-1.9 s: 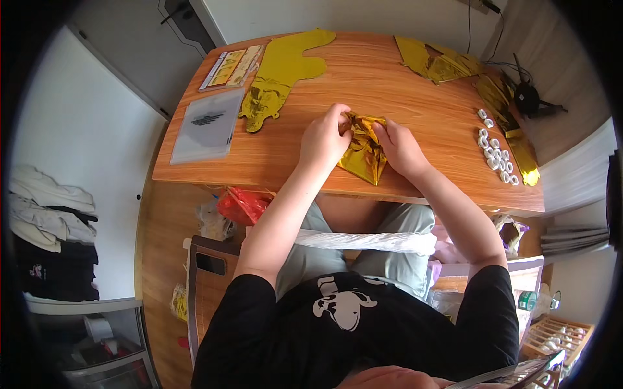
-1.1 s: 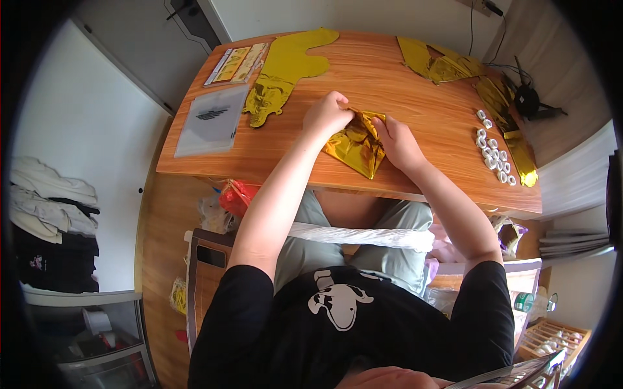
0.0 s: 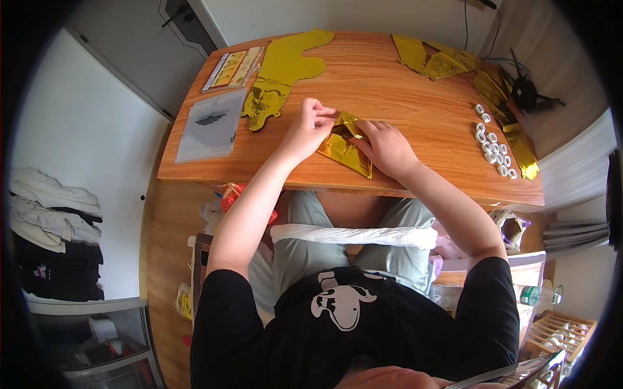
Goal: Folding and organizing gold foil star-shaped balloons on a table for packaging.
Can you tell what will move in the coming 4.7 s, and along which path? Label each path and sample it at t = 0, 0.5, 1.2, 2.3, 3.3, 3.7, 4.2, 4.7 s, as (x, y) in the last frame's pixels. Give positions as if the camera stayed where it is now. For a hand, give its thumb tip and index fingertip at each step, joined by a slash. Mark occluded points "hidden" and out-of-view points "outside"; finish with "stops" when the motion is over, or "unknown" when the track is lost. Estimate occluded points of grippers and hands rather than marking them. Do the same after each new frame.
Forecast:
folded gold foil balloon: (349, 146) (351, 145) (353, 146) (345, 166) (339, 164) (339, 164) (341, 165) (346, 166)
left hand: (330, 120)/(322, 109) (334, 143)/(326, 123) (338, 145)/(337, 131) (316, 181)/(315, 163) (317, 186)/(308, 163) (318, 184)/(308, 159) (330, 188)/(318, 157) (341, 192)/(340, 156)
right hand: (357, 138)/(359, 124) (360, 134)/(362, 124) (360, 134)/(362, 123) (332, 152)/(325, 142) (330, 157)/(327, 154) (329, 160)/(326, 156) (325, 152)/(330, 150) (334, 135)/(321, 123)

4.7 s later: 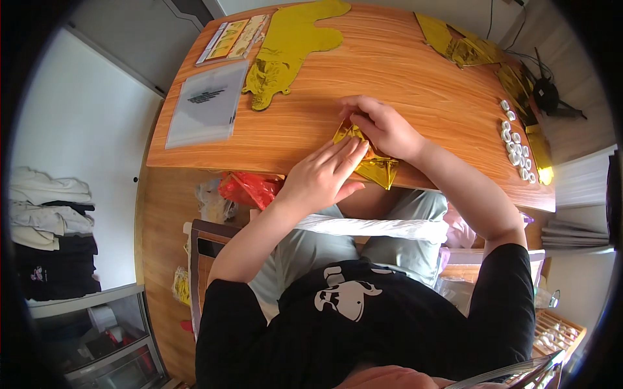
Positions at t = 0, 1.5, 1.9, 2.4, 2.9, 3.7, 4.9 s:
folded gold foil balloon: (368, 156) (368, 141) (368, 143) (360, 144) (368, 143) (401, 158) (403, 160)
black smartphone: (209, 248) (209, 248) (209, 248) (205, 254) (211, 239) (227, 260) hidden
left hand: (361, 185)/(362, 145) (360, 187)/(359, 156) (333, 174)/(307, 132) (213, 245)/(209, 257) (222, 235)/(213, 251) (239, 265)/(218, 263) (170, 192)/(152, 210)
right hand: (355, 118)/(341, 104) (362, 187)/(361, 154) (349, 183)/(344, 154) (363, 175)/(351, 153) (366, 173)/(357, 151) (411, 189)/(395, 176) (411, 192)/(395, 181)

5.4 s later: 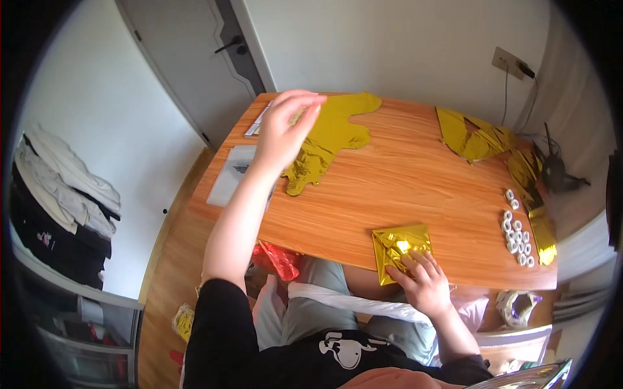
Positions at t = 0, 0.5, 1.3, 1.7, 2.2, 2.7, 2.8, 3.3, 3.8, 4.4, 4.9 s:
folded gold foil balloon: (402, 253) (401, 252) (458, 272) (502, 301) (513, 328) (491, 303) (475, 281) (409, 238) (406, 241) stops
grey-backed packaging card: hidden (275, 119) (331, 107) (403, 228) (405, 234) stops
small white ribbon roll: (510, 194) (510, 194) (510, 194) (510, 194) (502, 189) (433, 218) (409, 236) hidden hidden hidden hidden
left hand: (310, 112)/(317, 105) (292, 127)/(285, 124) (280, 123)/(282, 113) (373, 244)/(380, 221) (500, 193)/(500, 186) (424, 224)/(423, 214) (397, 238)/(405, 216) (374, 264)/(379, 228) (388, 255)/(399, 224) (391, 263)/(397, 218) (387, 267)/(395, 219)
right hand: (407, 280)/(392, 269) (403, 278)/(390, 269) (480, 280)/(482, 278) (515, 304)/(516, 295) (522, 336)/(527, 325) (506, 303)/(508, 294) (493, 277)/(493, 271) (427, 229)/(432, 229) (415, 233)/(421, 215) (395, 249)/(405, 215) (392, 259)/(403, 218)

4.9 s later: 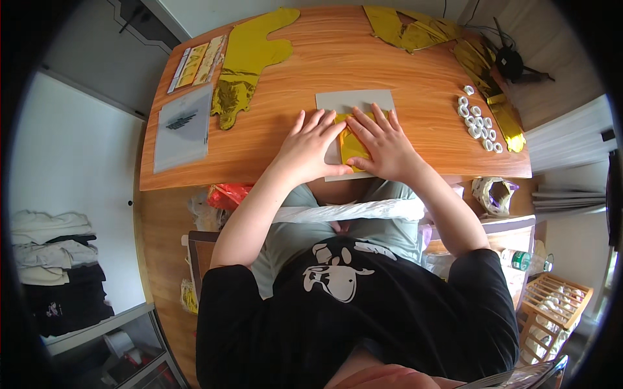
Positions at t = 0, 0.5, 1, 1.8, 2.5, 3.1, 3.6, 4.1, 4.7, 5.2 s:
left hand: (345, 171)/(341, 121) (345, 180)/(327, 111) (344, 144)/(335, 110) (331, 159)/(341, 135) (352, 156)/(348, 114) (354, 164)/(350, 112) (355, 163)/(351, 112) (352, 165)/(346, 110) (172, 137)/(165, 133) (174, 146)/(172, 143)

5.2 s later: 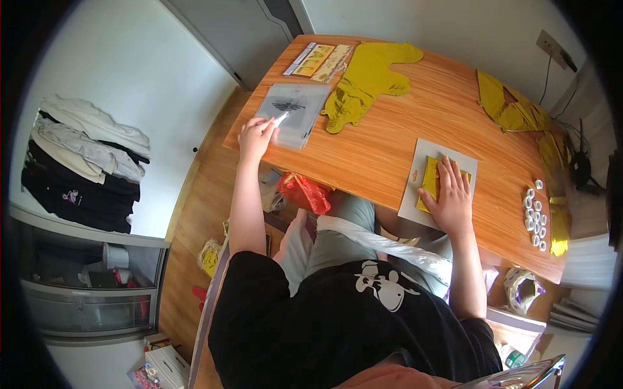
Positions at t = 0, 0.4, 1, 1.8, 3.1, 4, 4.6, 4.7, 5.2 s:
folded gold foil balloon: (440, 186) (438, 186) (439, 189) (441, 192) (465, 195) (473, 184) (467, 198) stops
grey-backed packaging card: (437, 185) (437, 185) (437, 185) (437, 185) (458, 191) (466, 183) (461, 196) stops
clear plastic packaging bag: (286, 115) (282, 119) (286, 115) (355, 160) (381, 169) (396, 176) (408, 173) stops
left hand: (272, 123)/(270, 120) (282, 122)/(274, 111) (285, 121)/(281, 109) (371, 164)/(354, 134) (405, 203)/(417, 176) (421, 194)/(419, 157) (434, 180)/(432, 154) stops

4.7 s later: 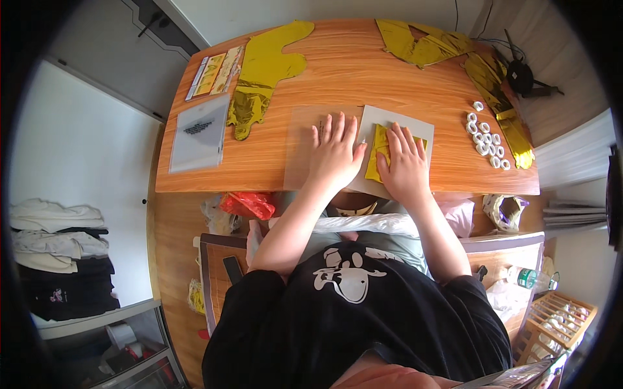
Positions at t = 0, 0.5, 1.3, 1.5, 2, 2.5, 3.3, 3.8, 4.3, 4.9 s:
folded gold foil balloon: (393, 150) (391, 149) (389, 148) (377, 146) (351, 145) (342, 145) (329, 142) stops
grey-backed packaging card: (392, 149) (389, 148) (385, 147) (373, 146) (347, 145) (336, 144) (332, 146) stops
clear plastic packaging bag: (328, 148) (329, 147) (337, 139) (336, 140) (335, 141) (332, 144) stops
left hand: (364, 145)/(351, 118) (365, 144)/(352, 117) (361, 137)/(356, 113) (359, 136)/(354, 113) (362, 144)/(358, 115) (365, 143)/(361, 116) (360, 159)/(367, 130) (261, 303)/(237, 274) outside (296, 336)/(301, 331)

